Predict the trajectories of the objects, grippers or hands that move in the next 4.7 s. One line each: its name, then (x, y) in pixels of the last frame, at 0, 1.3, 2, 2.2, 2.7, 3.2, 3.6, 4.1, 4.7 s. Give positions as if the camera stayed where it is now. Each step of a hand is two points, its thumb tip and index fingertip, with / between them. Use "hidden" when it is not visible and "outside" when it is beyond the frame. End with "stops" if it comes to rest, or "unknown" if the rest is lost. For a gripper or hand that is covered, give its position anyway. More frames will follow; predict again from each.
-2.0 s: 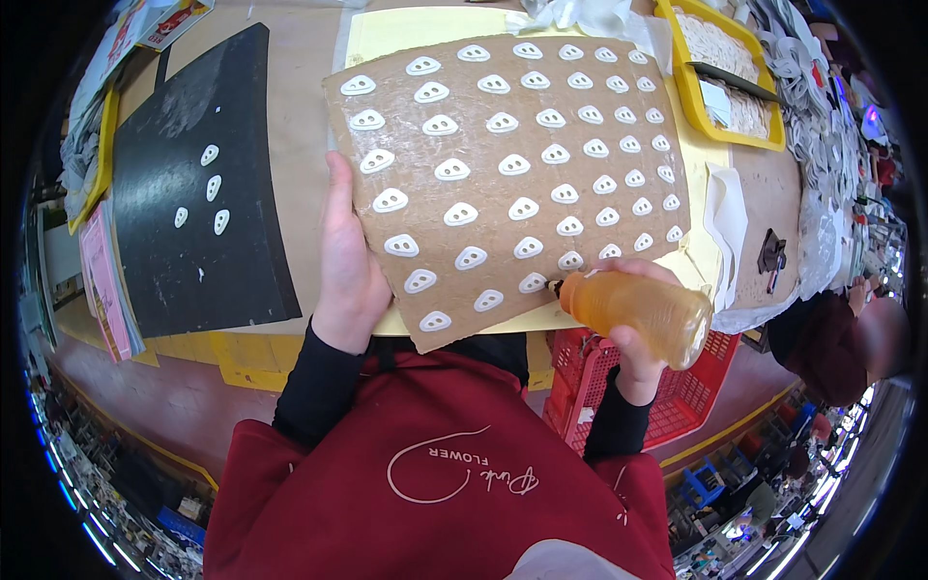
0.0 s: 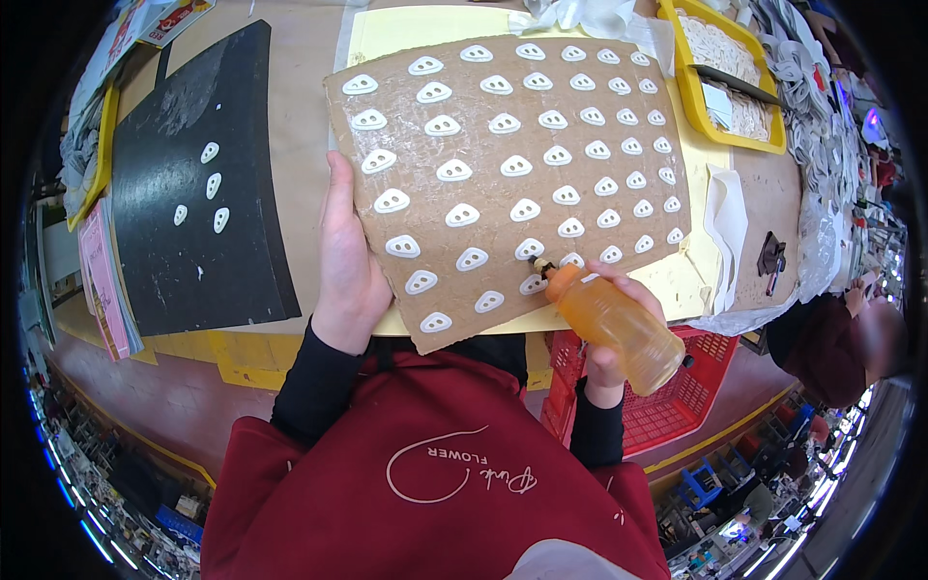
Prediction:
amber glue squeeze bottle: (615, 323) (600, 319) (611, 243) (610, 240) (614, 230) (630, 229) (642, 262) (637, 301) (632, 276)
right hand: (585, 369)/(619, 275) (544, 345)/(595, 260) (549, 271)/(580, 214) (550, 265)/(580, 212) (561, 253)/(590, 198) (604, 240)/(626, 189) (624, 278)/(639, 215) (658, 337)/(640, 241) (619, 306)/(636, 217)

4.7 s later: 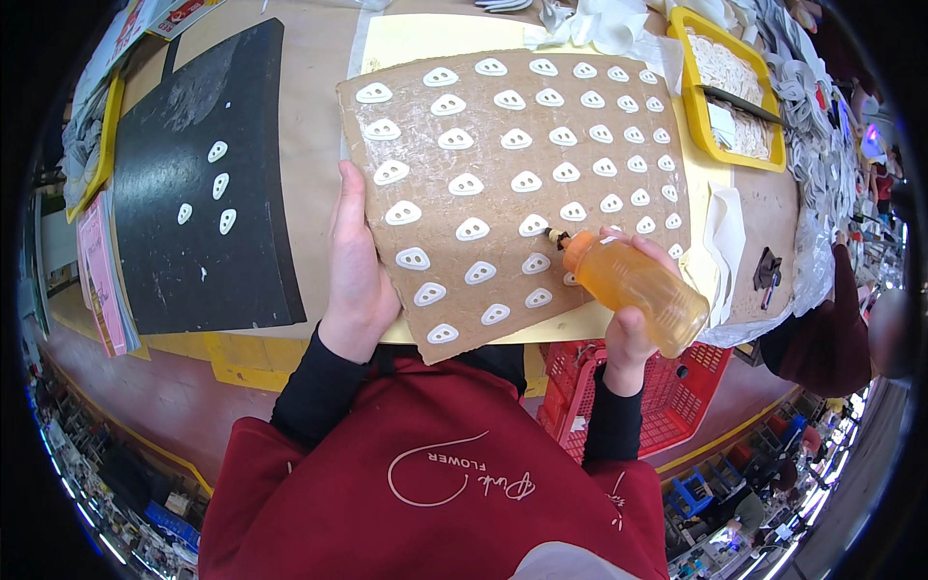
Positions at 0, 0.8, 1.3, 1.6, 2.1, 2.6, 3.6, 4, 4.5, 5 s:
amber glue squeeze bottle: (634, 290) (625, 295) (604, 297) (613, 269) (610, 206) (609, 187) (639, 225) (647, 237) (632, 233) (622, 240)
right hand: (621, 319)/(639, 232) (596, 325)/(624, 239) (562, 329)/(600, 238) (564, 291)/(600, 214) (553, 239)/(580, 179) (557, 218)/(579, 161) (606, 232)/(635, 184) (628, 254)/(642, 190) (592, 250)/(624, 177) (577, 268)/(615, 181)

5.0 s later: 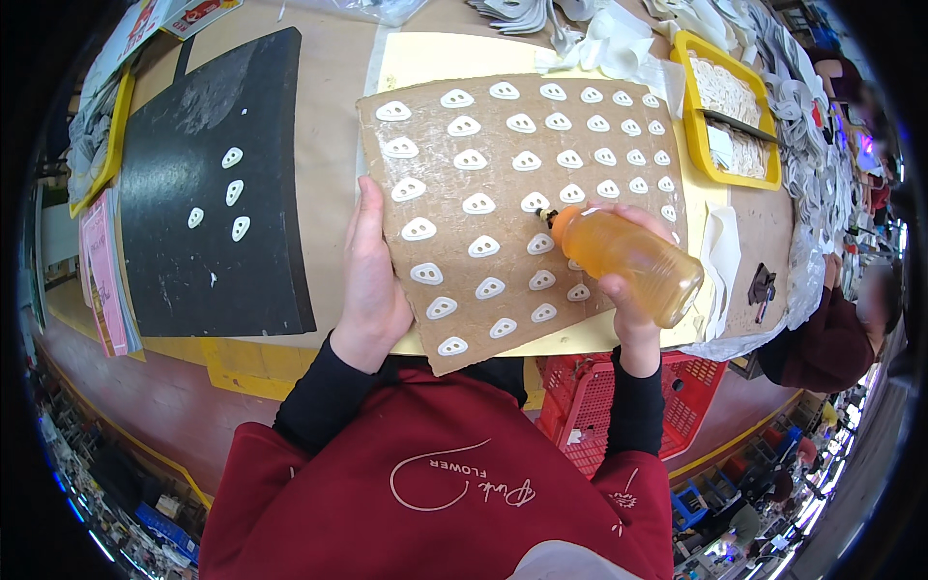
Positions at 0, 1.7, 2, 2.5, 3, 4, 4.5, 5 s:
amber glue squeeze bottle: (625, 260) (629, 182) (639, 192) (608, 234) (705, 362) (573, 399) (558, 405) (570, 383)
right hand: (583, 285)/(619, 203) (597, 185)/(613, 162) (610, 189)/(628, 160) (574, 252)/(608, 184) (739, 400)/(722, 321) (531, 432)/(567, 358) (509, 433)/(552, 363) (515, 404)/(553, 330)

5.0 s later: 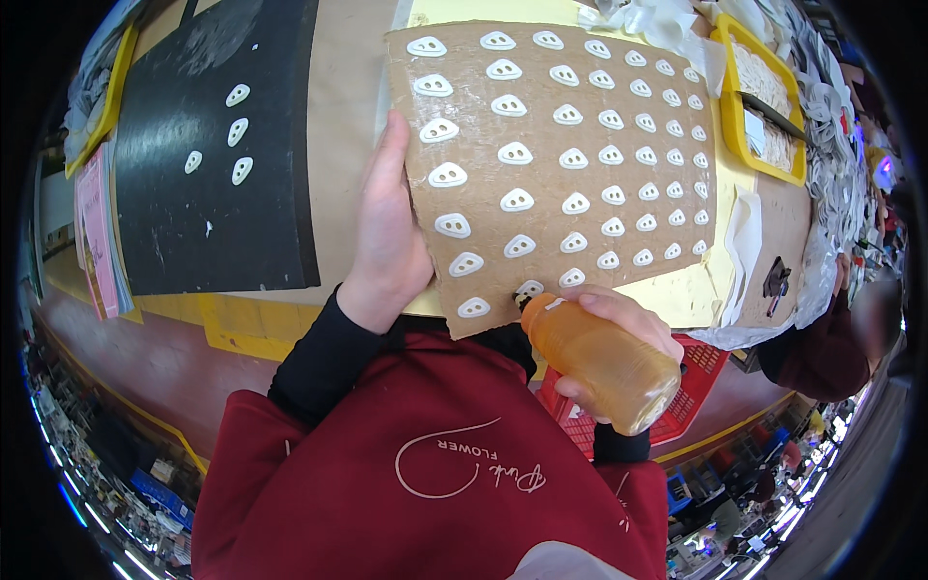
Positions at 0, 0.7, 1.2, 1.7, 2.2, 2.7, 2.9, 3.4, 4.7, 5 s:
amber glue squeeze bottle: (599, 357) (630, 317) (626, 341) (639, 317) (616, 324) (592, 332) (597, 318) (609, 288) (656, 271) (640, 269)
right hand: (538, 376)/(585, 297) (576, 337)/(608, 264) (592, 367)/(616, 289) (658, 351)/(635, 262) (584, 362)/(622, 269) (532, 365)/(588, 270) (538, 343)/(591, 252) (540, 316)/(582, 227) (659, 286)/(645, 219) (633, 279)/(635, 215)

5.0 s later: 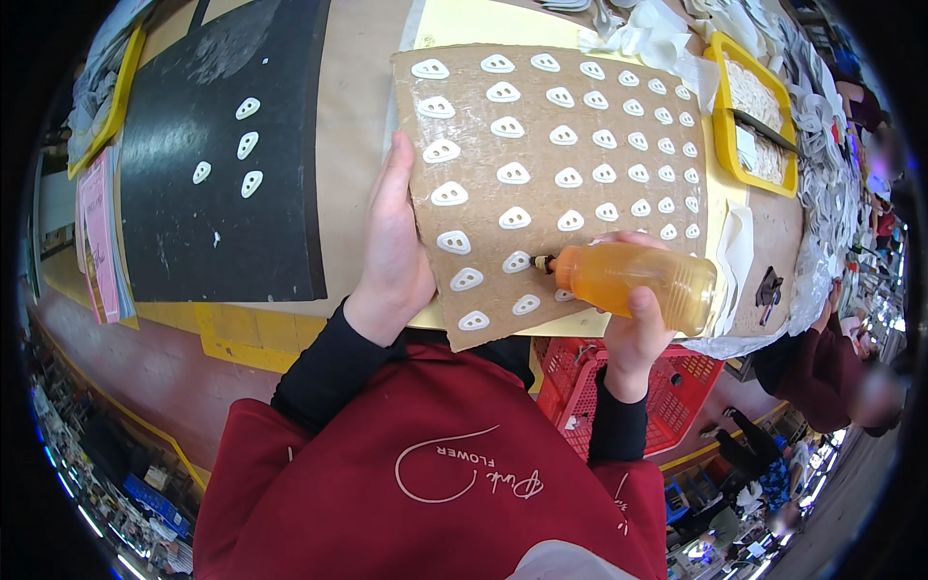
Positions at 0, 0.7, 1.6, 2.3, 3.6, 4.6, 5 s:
amber glue squeeze bottle: (635, 283) (653, 272) (603, 289) (610, 252) (596, 287) (621, 250) (605, 249)
right hand: (629, 292)/(631, 232) (664, 296)/(655, 222) (557, 322)/(592, 227) (550, 271)/(586, 204) (533, 319)/(576, 225) (589, 285)/(620, 188) (556, 282)/(594, 187)

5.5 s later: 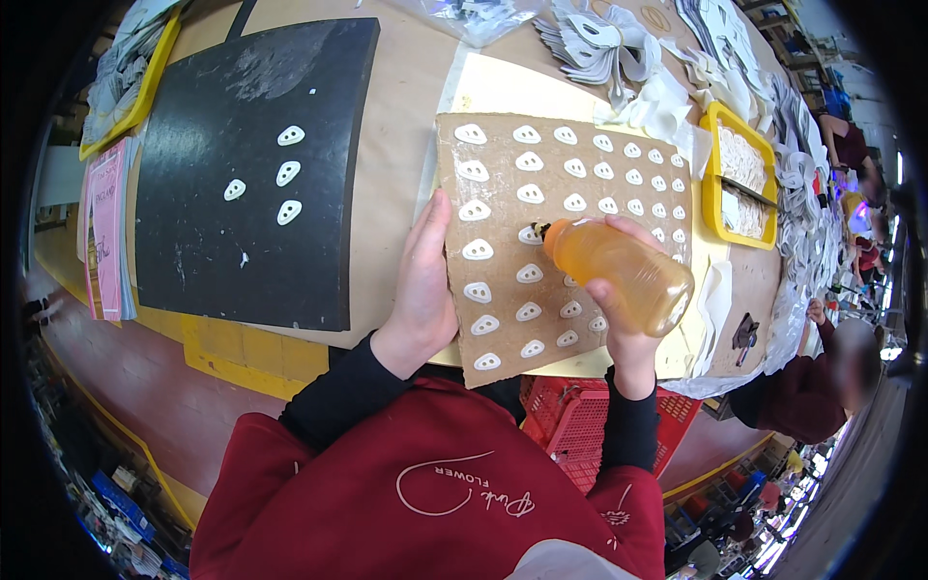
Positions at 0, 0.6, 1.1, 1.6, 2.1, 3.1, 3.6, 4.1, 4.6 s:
amber glue squeeze bottle: (618, 270) (616, 236) (620, 168) (599, 162) (620, 169) (623, 285) (605, 287) (629, 255) (622, 259)
right hand: (573, 284)/(612, 224) (582, 244)/(606, 195) (607, 156)/(603, 163) (572, 157)/(578, 159) (598, 164)/(599, 167) (575, 307)/(603, 235) (559, 317)/(586, 234) (605, 290)/(630, 206) (590, 295)/(619, 209)

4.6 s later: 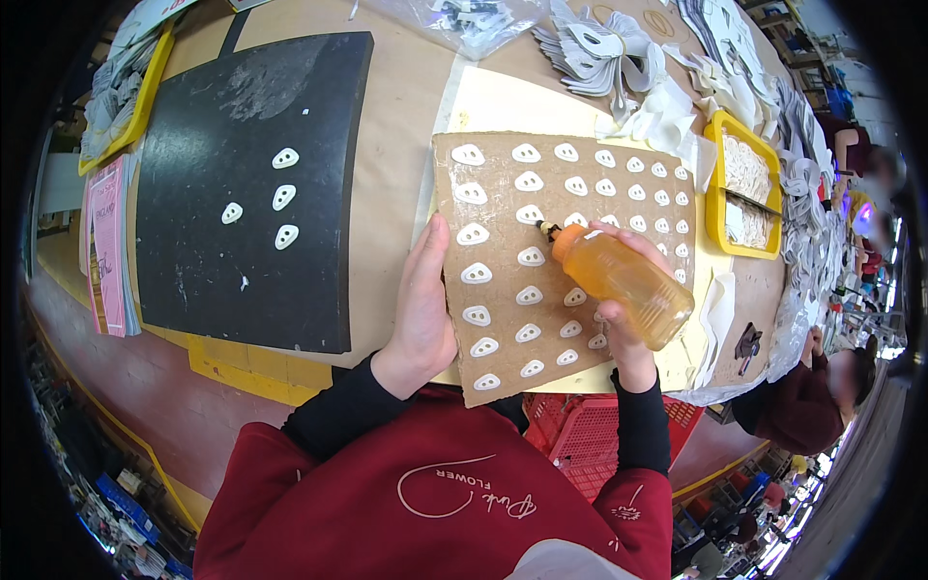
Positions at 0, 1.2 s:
amber glue squeeze bottle: (622, 281) (616, 213)
right hand: (589, 319)/(620, 229) (572, 226)/(595, 176)

